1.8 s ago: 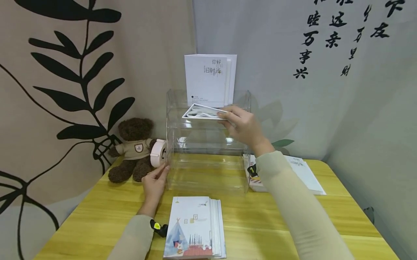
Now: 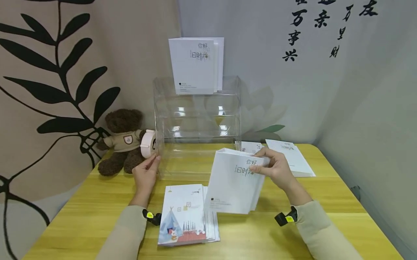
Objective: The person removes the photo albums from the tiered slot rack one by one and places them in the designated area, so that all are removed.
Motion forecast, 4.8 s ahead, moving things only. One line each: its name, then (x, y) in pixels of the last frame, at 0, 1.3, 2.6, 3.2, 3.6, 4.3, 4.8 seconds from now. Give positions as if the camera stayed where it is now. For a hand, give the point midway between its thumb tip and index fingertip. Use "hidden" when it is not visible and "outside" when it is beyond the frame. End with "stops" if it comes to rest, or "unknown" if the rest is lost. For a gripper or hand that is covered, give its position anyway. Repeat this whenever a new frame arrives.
white photo album: (236, 181) (239, 213) (239, 214) (240, 210) stops
right hand: (248, 166) (240, 188) (241, 186) (241, 172) (239, 129) (208, 42) (197, 58)

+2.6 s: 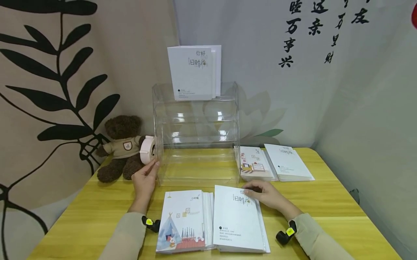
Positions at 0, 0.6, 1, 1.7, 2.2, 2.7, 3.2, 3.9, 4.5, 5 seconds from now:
white photo album: (194, 72) (194, 72) (194, 72) (195, 73) (192, 76) (198, 86) (257, 126) (270, 151) (292, 198) (291, 205)
right hand: (240, 190) (240, 176) (238, 134) (205, 50) (195, 64) (211, 85) (276, 129) (289, 142) (296, 175) (293, 184)

